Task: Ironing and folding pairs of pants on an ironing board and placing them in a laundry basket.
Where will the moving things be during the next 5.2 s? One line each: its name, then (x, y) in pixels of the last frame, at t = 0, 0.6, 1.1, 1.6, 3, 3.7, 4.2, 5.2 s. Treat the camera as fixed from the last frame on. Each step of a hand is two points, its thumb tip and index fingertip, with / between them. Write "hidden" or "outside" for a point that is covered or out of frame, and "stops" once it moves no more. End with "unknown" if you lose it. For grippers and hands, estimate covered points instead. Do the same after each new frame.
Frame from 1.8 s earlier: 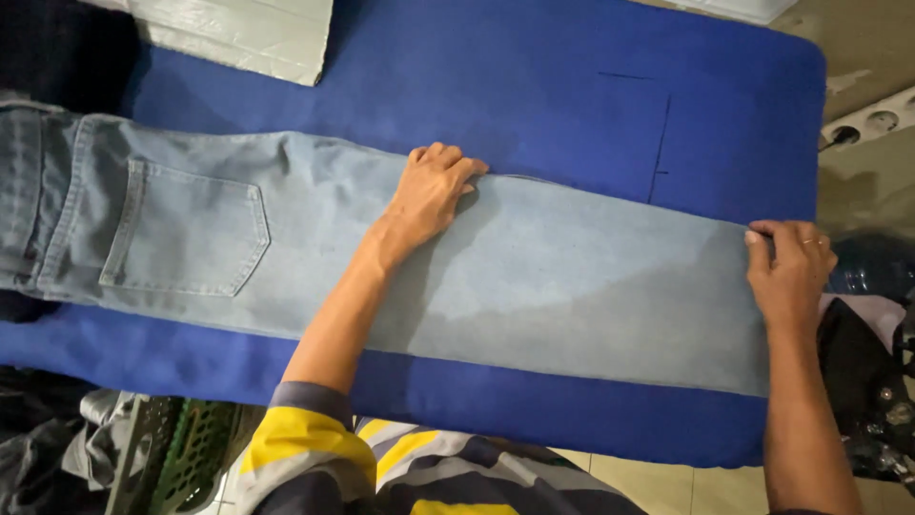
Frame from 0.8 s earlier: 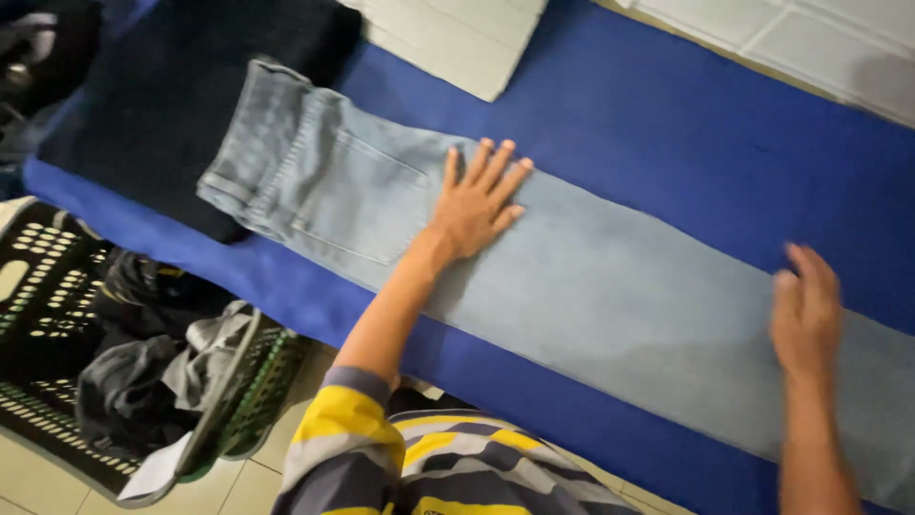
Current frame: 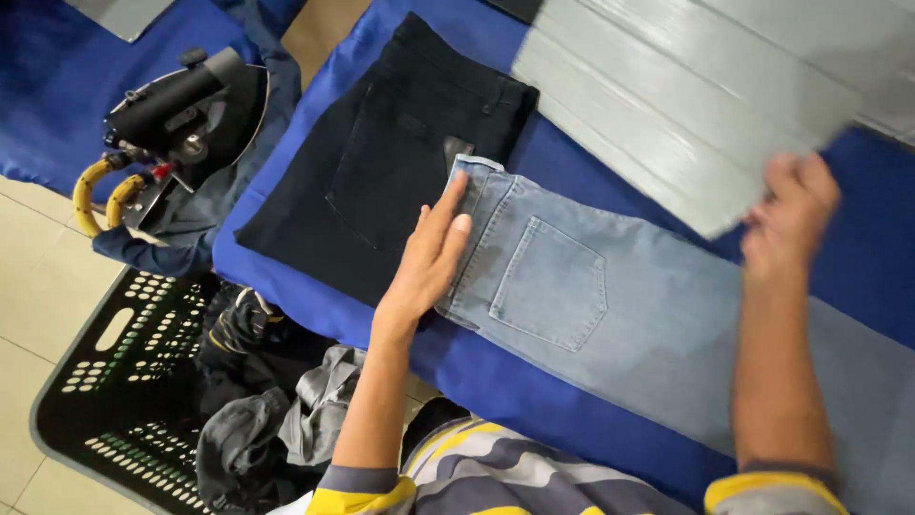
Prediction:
light blue jeans: (672, 329) (672, 329) (672, 329) (672, 329) (676, 329) (640, 331) stops
grey cardboard folding board: (701, 93) (555, 274) (557, 263) outside (729, 346) (742, 210) (707, 163) (707, 163)
left hand: (464, 222)/(462, 178) (438, 245)/(430, 194) (432, 261)/(418, 168) outside (780, 485)/(772, 439) (737, 269)/(805, 266) (626, 220)/(657, 176) (451, 288)/(421, 281)
right hand: (763, 163)/(771, 167) (669, 341)/(682, 327) (655, 349)/(661, 320) outside outside (847, 431)/(885, 390) (779, 395)/(820, 355) (656, 289)/(691, 246)

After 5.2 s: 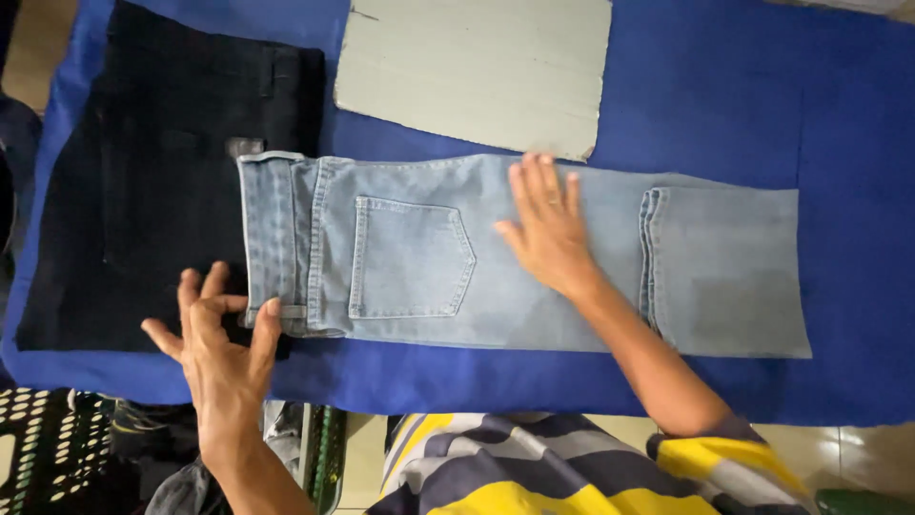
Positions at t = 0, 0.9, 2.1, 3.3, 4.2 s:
light blue jeans: (508, 260) (645, 241) (668, 264) (707, 234) (751, 239)
left hand: (275, 305)/(242, 310) (768, 360)/(808, 331) (581, 178)/(553, 176) (635, 289)/(635, 264) (686, 247)/(696, 200)
right hand: (512, 219)/(527, 164) (803, 255)/(769, 263) (802, 267)/(815, 266) (760, 146)/(760, 116) outside

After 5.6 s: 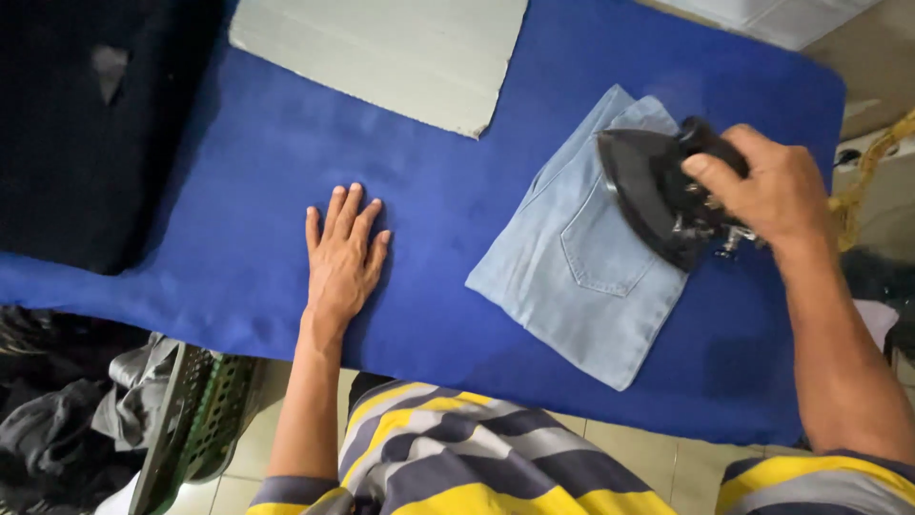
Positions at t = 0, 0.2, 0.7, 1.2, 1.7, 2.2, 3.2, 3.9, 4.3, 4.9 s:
light blue jeans: (579, 257) (579, 257) (579, 257) (579, 257) (579, 257) (579, 257) (579, 257) (579, 257) (645, 274) (548, 138)
black steam iron with yellow hose: (672, 193) (582, 242) (556, 289) (577, 347) (599, 328) (620, 368) outside (896, 390) (896, 390) hidden
left hand: (383, 233)/(377, 203) (387, 234)/(379, 204) (388, 232)/(380, 201) (389, 233)/(381, 201) (484, 286)/(468, 273) (472, 276)/(459, 282) (478, 282)/(462, 288) (487, 287)/(467, 288) (489, 282)/(466, 281) (314, 256)/(289, 250)
right hand: (693, 161)/(725, 171) (564, 245)/(592, 224) (538, 297)/(566, 268) (555, 360)/(591, 339) (604, 334)/(627, 313) (608, 394)/(645, 367) outside outside (701, 175)/(720, 160) (662, 14)/outside

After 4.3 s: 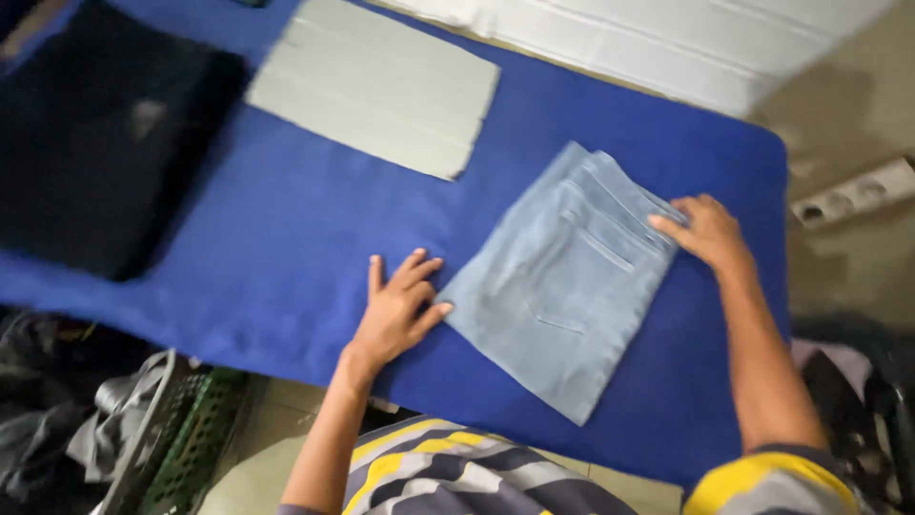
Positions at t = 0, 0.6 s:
light blue jeans: (565, 279) (549, 174)
left hand: (450, 307)/(430, 307) (277, 259)/(258, 257)
right hand: (654, 219)/(672, 206) (603, 84)/(616, 67)

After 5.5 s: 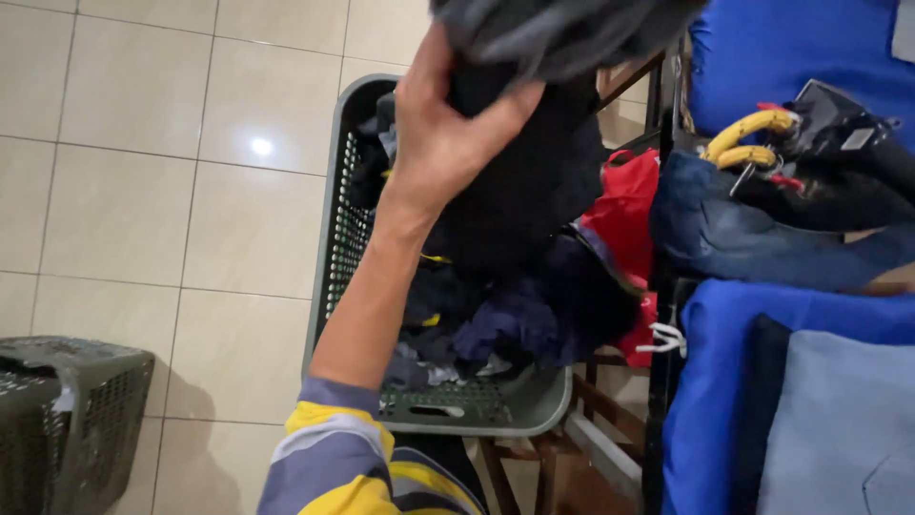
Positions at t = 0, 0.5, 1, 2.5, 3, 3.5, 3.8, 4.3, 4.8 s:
dark brown pants: hidden (477, 241) (461, 353) outside outside outside outside outside outside
bunch of grey and black clothes: (536, 72) (422, 201) stops
left hand: (534, 82)/(493, 32) (438, 324)/(437, 310) (459, 444)/(436, 456) (535, 496)/(551, 505) unknown

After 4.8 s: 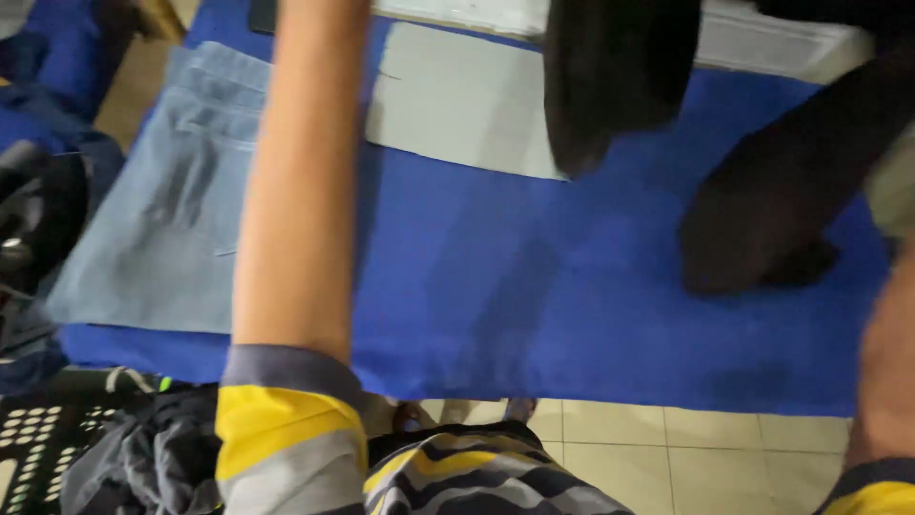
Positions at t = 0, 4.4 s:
dark brown pants: (743, 143) (506, 225)
left hand: (395, 42)/(401, 33) (195, 158)/(198, 147)
right hand: (763, 46)/outside (887, 218)/(883, 205)

